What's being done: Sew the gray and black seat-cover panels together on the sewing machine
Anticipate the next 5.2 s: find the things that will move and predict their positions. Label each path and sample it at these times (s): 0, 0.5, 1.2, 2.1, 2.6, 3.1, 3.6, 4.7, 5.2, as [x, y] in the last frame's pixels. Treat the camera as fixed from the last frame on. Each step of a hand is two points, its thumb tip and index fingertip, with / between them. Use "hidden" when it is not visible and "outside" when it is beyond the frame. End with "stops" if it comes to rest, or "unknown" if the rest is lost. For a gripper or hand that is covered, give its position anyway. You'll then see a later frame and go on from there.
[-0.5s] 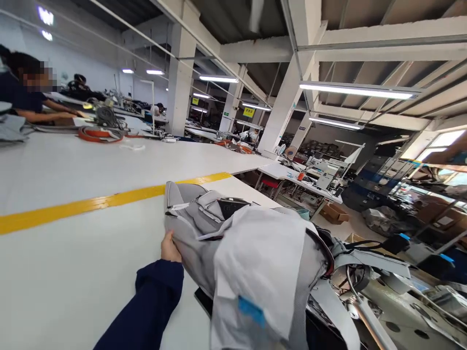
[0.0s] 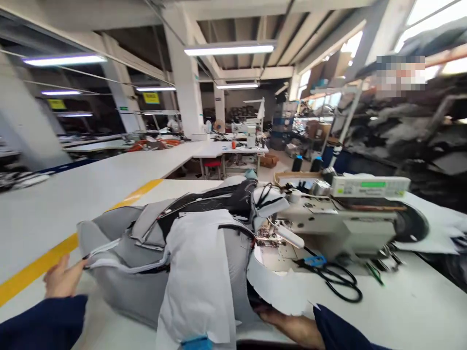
gray and black seat cover: [186, 253] [192, 230] [212, 233] [211, 236] [207, 232] [202, 223] [203, 221] [214, 227] [211, 223]
right hand: [259, 323]/[249, 316] outside/[252, 345] outside [269, 347]/outside unknown

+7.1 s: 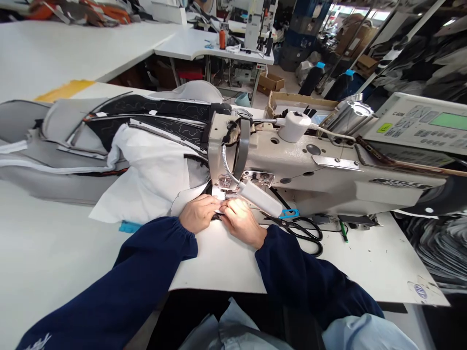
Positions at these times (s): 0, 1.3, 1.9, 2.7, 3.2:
gray and black seat cover: [117, 151] [128, 145] [131, 143] [117, 140] [112, 139]
left hand: [215, 205]/[222, 209] [212, 208]/[221, 212] [211, 208]/[220, 212] [213, 193]/[220, 197] [213, 188]/[217, 193]
right hand: [223, 215]/[219, 212] [226, 229]/[216, 223] [224, 230]/[217, 226] [224, 215]/[217, 211] [227, 214]/[218, 208]

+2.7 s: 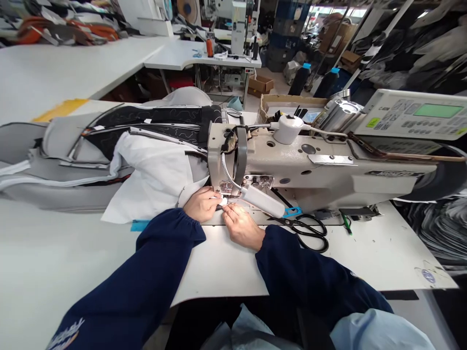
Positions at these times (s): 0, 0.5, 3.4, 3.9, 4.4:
gray and black seat cover: [117, 156] [111, 155] hidden outside outside

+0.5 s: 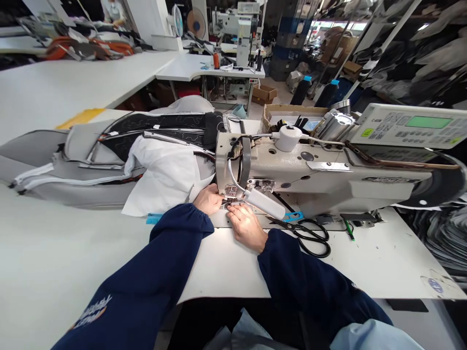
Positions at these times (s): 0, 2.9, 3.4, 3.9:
gray and black seat cover: [128, 160] hidden outside outside

